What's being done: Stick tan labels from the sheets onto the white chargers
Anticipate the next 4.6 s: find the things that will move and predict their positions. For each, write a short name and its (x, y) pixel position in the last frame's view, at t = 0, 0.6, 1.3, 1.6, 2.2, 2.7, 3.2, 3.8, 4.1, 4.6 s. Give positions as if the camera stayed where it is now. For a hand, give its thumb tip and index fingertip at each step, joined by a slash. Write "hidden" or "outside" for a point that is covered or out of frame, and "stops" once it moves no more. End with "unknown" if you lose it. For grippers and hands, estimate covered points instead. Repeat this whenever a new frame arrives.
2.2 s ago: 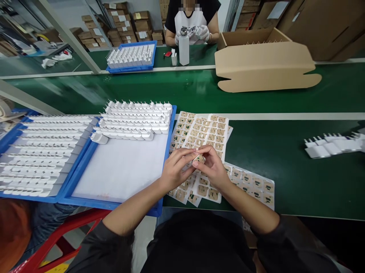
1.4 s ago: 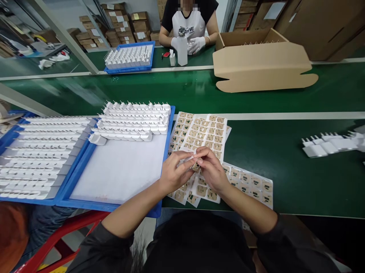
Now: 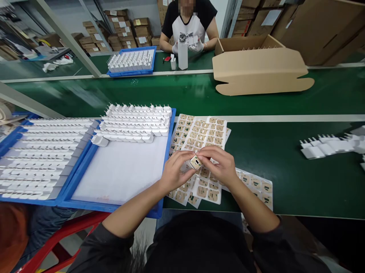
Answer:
white charger: (194, 163) (189, 154) (192, 160) (193, 161) (207, 172) outside hidden hidden hidden hidden
sheet of tan labels: (213, 148) (213, 148) (213, 148) (213, 148) (213, 148) (213, 148) (213, 148) (218, 174) (215, 181) (230, 195)
sheet of tan labels: (195, 142) (195, 142) (195, 142) (195, 142) (195, 142) (195, 142) (195, 142) (197, 156) (196, 155) (206, 159)
sheet of tan labels: (181, 136) (181, 136) (181, 136) (181, 136) (181, 136) (181, 136) (181, 136) (180, 146) (180, 145) (190, 143)
left hand: (197, 168)/(197, 156) (191, 160)/(189, 148) (193, 166)/(191, 154) (194, 167)/(192, 157) (197, 176)/(199, 163) (196, 172)/(200, 161) (183, 159)/(189, 149) (132, 202)/(136, 195) (139, 203)/(144, 197) (162, 199)/(161, 177)
right hand: (201, 158)/(195, 156) (206, 224)/(196, 227) unknown

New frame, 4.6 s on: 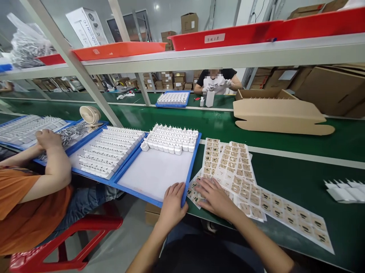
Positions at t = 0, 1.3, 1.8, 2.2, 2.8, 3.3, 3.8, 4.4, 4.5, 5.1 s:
blue tray of chargers: (160, 164) (165, 183) (188, 159) (178, 158) (177, 170) (183, 173) (184, 170) (184, 164) (180, 163) (164, 163)
white charger: (145, 146) (149, 153) (178, 135) (188, 133) hidden hidden hidden hidden hidden (189, 149)
sheet of tan labels: (226, 171) (229, 184) stops
left hand: (184, 201)/(185, 183) (170, 246)/(189, 218) (157, 201)/(171, 188) (142, 172)/(147, 168) (160, 189)/(152, 177) (158, 184)/(154, 172) (157, 180)/(154, 168) (153, 167)/(155, 163) (151, 162)/(151, 163) (133, 155)/(135, 151)
right hand: (198, 202)/(193, 188) (208, 145)/(208, 145) (237, 156)/(235, 151) (214, 193)/(212, 186) (198, 230)/(194, 220) (230, 185)/(235, 175) (232, 173)/(238, 161) (228, 174)/(226, 165) (225, 178)/(223, 170) (193, 204)/(191, 193)

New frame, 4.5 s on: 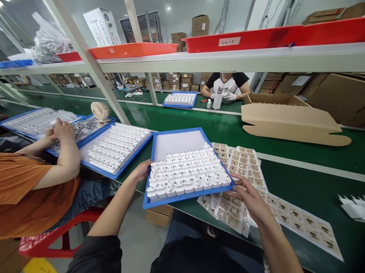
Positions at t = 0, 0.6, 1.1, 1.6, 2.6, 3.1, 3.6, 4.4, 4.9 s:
blue tray of chargers: (185, 165) (169, 163) stops
white charger: hidden (196, 151) (196, 151) (192, 152) (215, 229) (209, 232) (206, 244) (212, 223) (215, 215)
sheet of tan labels: (299, 224) (299, 224) (299, 224) (297, 216) (258, 212) (254, 215) (255, 221) (270, 218) (270, 218)
sheet of tan labels: (234, 188) (234, 188) (237, 185) (236, 181) stops
left hand: (156, 162)/(156, 162) (140, 153)/(142, 150) (180, 178)/(183, 171) (199, 150)/(193, 148) (216, 233)/(222, 222) (212, 231)/(210, 206) (206, 248)/(212, 217) (213, 222)/(215, 201) (214, 211)/(215, 196)
right hand: (231, 184)/(229, 175) (197, 207)/(196, 195) (249, 201)/(249, 188) (252, 204)/(248, 201) (217, 205)/(213, 196) (220, 219)/(215, 207) (222, 231)/(215, 218) (220, 219)/(217, 216) (227, 219)/(225, 219)

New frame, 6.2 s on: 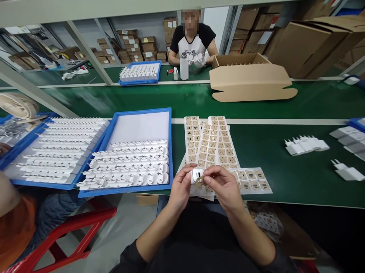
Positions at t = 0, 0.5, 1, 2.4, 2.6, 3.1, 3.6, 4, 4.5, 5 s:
tan label: (200, 181) (201, 180) (195, 183) (194, 182) (194, 182) (193, 181) (192, 179) (190, 180) (196, 179) (195, 183)
left hand: (190, 172)/(194, 171) (196, 190)/(193, 169) (194, 188)/(193, 172) (193, 186)/(194, 173) (193, 186)/(194, 173) (192, 184)/(194, 172) (190, 183)/(193, 172) (192, 185)/(188, 173) (193, 184)/(189, 180) (194, 186)/(191, 187)
right hand: (205, 177)/(205, 174) (205, 175)/(206, 172) (201, 176)/(202, 166) (198, 177)/(201, 165) (198, 176)/(201, 164) (197, 176)/(200, 163) (197, 175)/(200, 162) (196, 173)/(192, 170) (191, 182)/(194, 176) (194, 181)/(194, 180)

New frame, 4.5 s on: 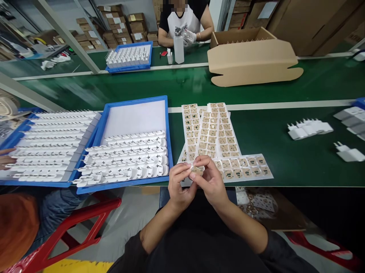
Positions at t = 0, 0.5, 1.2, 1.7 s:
tan label: (197, 171) (196, 175) (195, 175) (196, 181)

